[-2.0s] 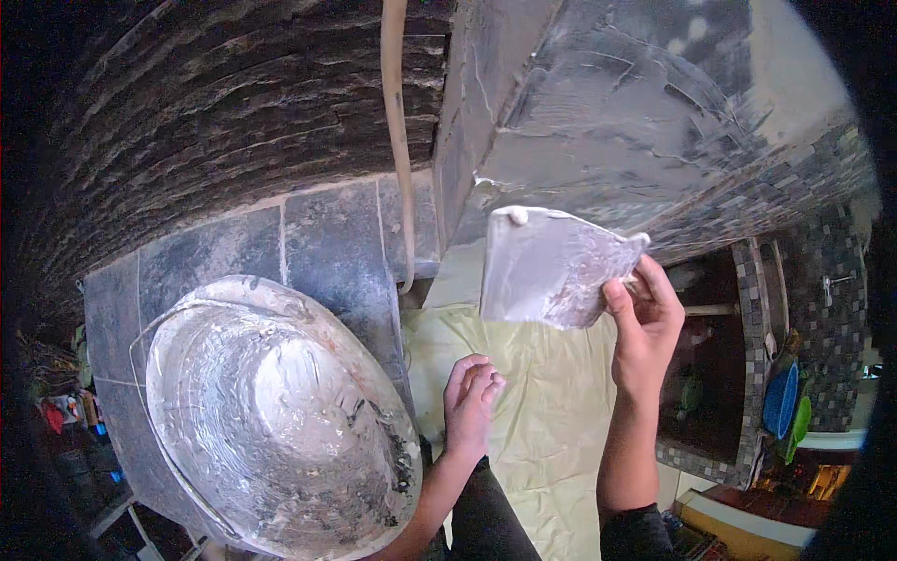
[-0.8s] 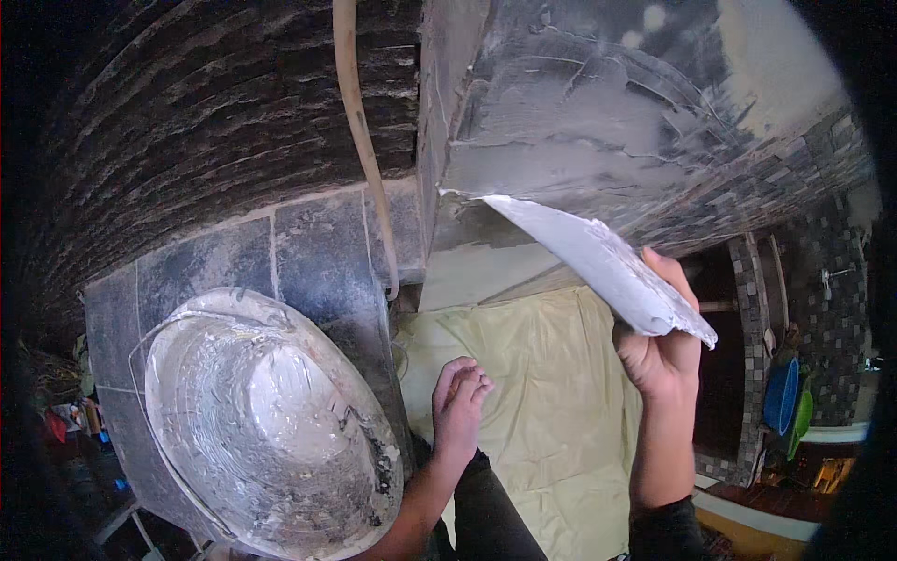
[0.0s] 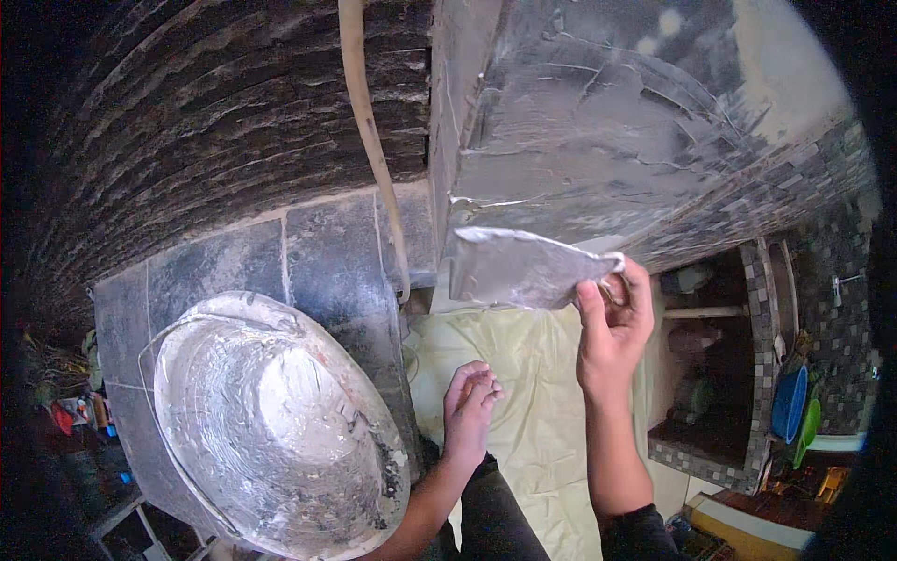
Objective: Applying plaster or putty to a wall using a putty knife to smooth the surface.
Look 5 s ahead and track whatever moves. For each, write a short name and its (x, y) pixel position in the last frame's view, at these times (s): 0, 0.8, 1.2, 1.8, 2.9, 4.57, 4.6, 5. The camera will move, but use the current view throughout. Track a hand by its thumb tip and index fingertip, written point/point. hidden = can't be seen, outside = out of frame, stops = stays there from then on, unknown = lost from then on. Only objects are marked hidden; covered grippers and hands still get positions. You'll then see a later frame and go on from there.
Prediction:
plaster-covered flat scraper: (527, 268) (543, 269) (551, 318) (539, 241) (566, 334) (534, 266) (540, 269) (596, 306)
left hand: (485, 378)/(483, 367) (487, 380)/(485, 367) (487, 379)/(484, 369) (487, 380)/(484, 369) (528, 399)/(525, 376) (446, 345)/(454, 337) stops
right hand: (580, 284)/(603, 257) (593, 294)/(606, 265) (580, 313)/(582, 272) (582, 248)/(584, 248) (600, 374)/(633, 357) (524, 287)/(527, 279) (527, 294)/(532, 284) (617, 308)/(632, 295)

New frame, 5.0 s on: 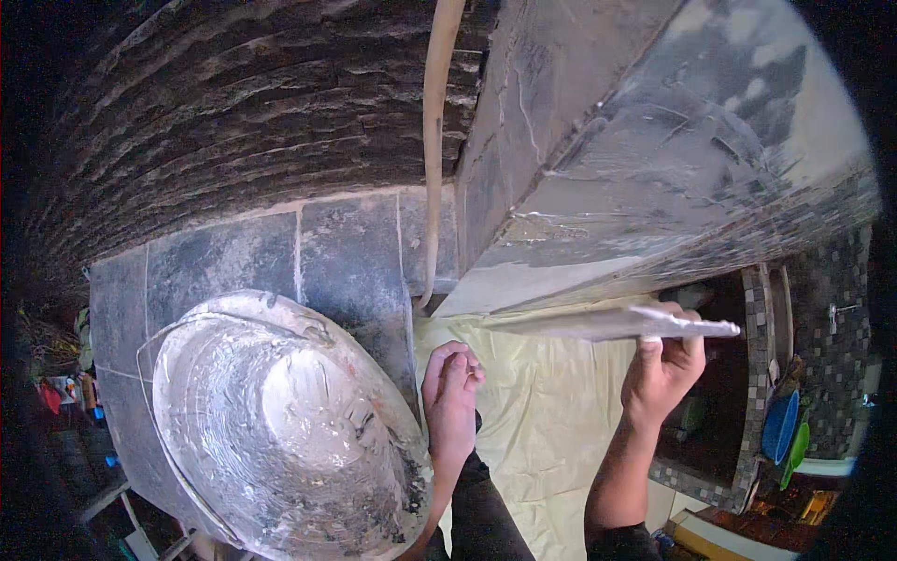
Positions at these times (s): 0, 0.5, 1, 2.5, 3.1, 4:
plaster-covered flat scraper: (617, 325) (631, 239) (656, 304) (517, 327) (530, 303) (587, 331)
left hand: (458, 357)/(464, 349) (458, 357)/(460, 350) (459, 357)/(463, 351) (457, 362)/(473, 347) (465, 358)/(469, 350) (474, 368)/(480, 355)
right hand: (637, 328)/(651, 316) (661, 256)/(669, 250) (686, 324)/(695, 308) (497, 375)/(516, 348) (491, 361)/(506, 341) (579, 379)/(600, 348)

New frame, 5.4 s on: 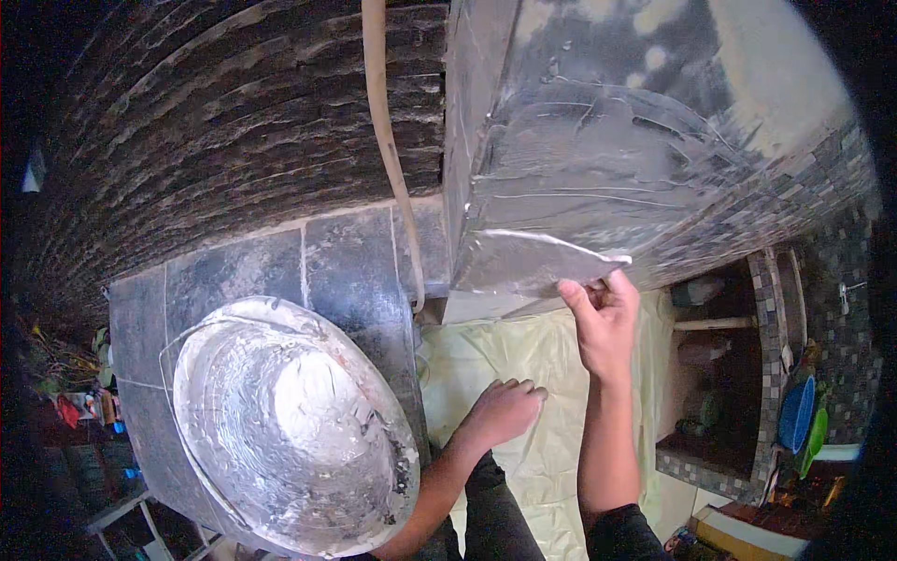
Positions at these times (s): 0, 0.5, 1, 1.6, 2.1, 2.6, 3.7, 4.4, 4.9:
plaster-covered flat scraper: (533, 264) (528, 247) (655, 284) (640, 241) (619, 314) (472, 317) (484, 298) (516, 275) (550, 288)
right hand: (558, 283)/(565, 273) (558, 267)/(564, 253) (665, 312)/(674, 297) (649, 263)/(655, 260) (624, 342)/(637, 326) (487, 359)/(500, 340) (471, 365)/(501, 331) (505, 339)/(537, 325) (570, 325)/(582, 312)

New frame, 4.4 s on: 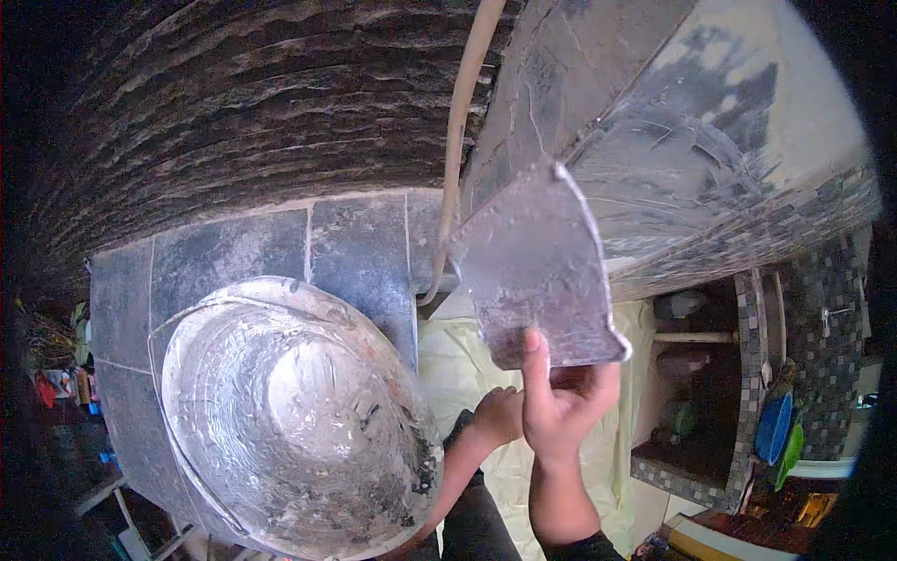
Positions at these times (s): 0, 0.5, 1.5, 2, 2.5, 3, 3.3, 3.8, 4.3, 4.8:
plaster-covered flat scraper: (538, 273) (562, 289) (685, 308) (581, 335) (562, 317) (555, 269) (583, 321) (577, 271) (656, 231) (702, 304)
right hand: (524, 336)/(556, 324) (580, 325)/(592, 314) (684, 338)/(691, 329) (600, 382)/(635, 355) (573, 347)/(578, 303) (555, 283)/(552, 275) (580, 339)/(581, 329) (593, 297)/(616, 285) (669, 248)/(678, 250) (716, 330)/(724, 324)

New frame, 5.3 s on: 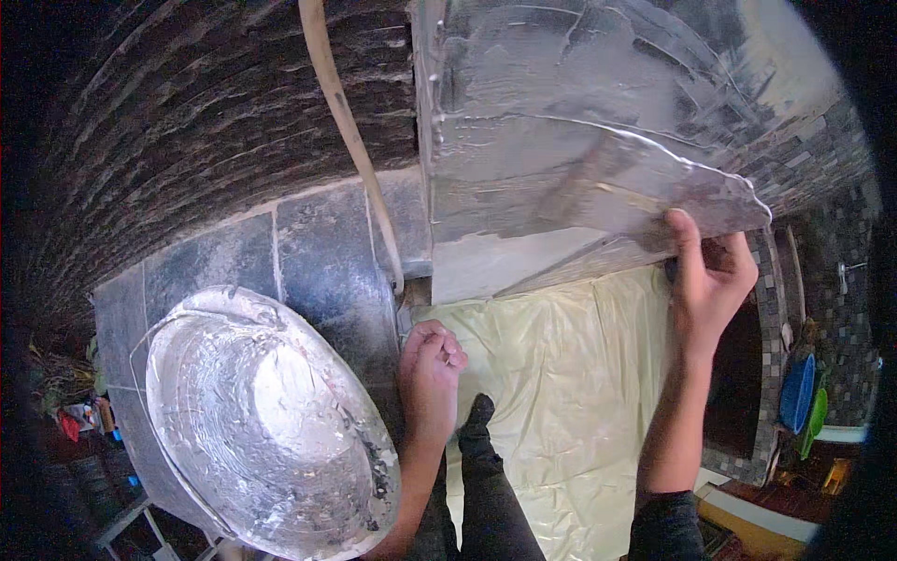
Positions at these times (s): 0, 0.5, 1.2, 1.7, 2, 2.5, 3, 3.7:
plaster-covered flat scraper: (650, 188) (681, 289) (480, 286) (497, 284) (508, 280) (517, 281) (547, 264) (568, 362)
left hand: (437, 336)/(439, 332) (446, 334)/(447, 329) (427, 333)/(442, 318) (431, 333)/(443, 322) (433, 330)/(451, 321) (433, 334)/(444, 328) (441, 336)/(448, 334) (562, 483)/(550, 426)
right hand: (675, 212)/(682, 207) (681, 320)/(686, 311) (468, 318)/(490, 295) (479, 320)/(506, 298) (477, 324)/(519, 300) (467, 330)/(499, 311) (491, 327)/(556, 308) (565, 378)/(599, 375)

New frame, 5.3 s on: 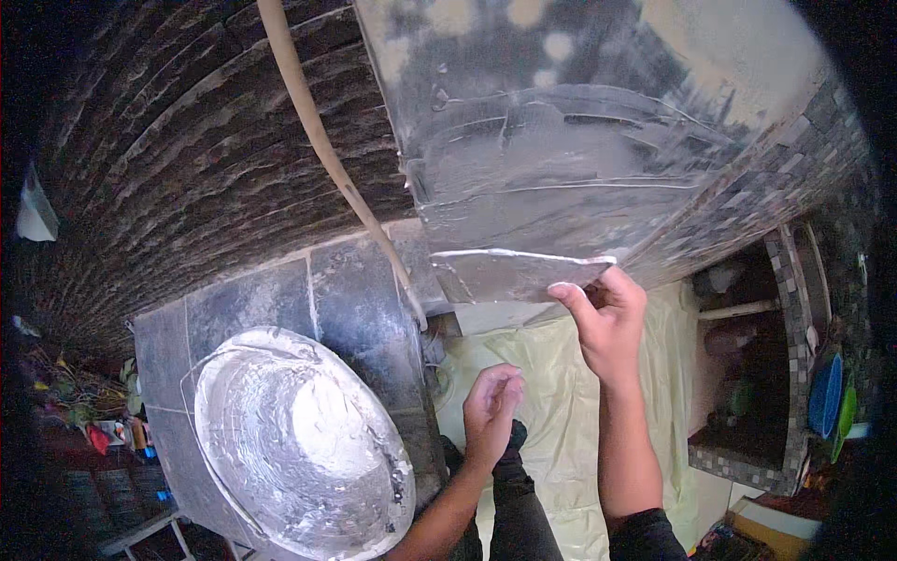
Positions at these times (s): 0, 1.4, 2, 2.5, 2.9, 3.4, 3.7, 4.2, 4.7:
plaster-covered flat scraper: (516, 275) (614, 227) (687, 276) (668, 246) (576, 253) (462, 297) (424, 348) (455, 332) (473, 317)
left hand: (514, 381)/(513, 370) (498, 382)/(500, 376) (484, 410)/(485, 404) (462, 452)/(465, 446) (434, 453)/(433, 438) (434, 440)/(434, 433) (445, 446)/(444, 434) (422, 452)/(426, 440) (429, 445)/(444, 439)
right hand: (554, 287)/(555, 277) (633, 246)/(636, 240) (673, 319)/(691, 305) (635, 283)/(664, 259) (528, 310)/(573, 262) (441, 371)/(447, 327) (429, 401)/(425, 371) (470, 373)/(490, 349) (484, 353)/(501, 330)

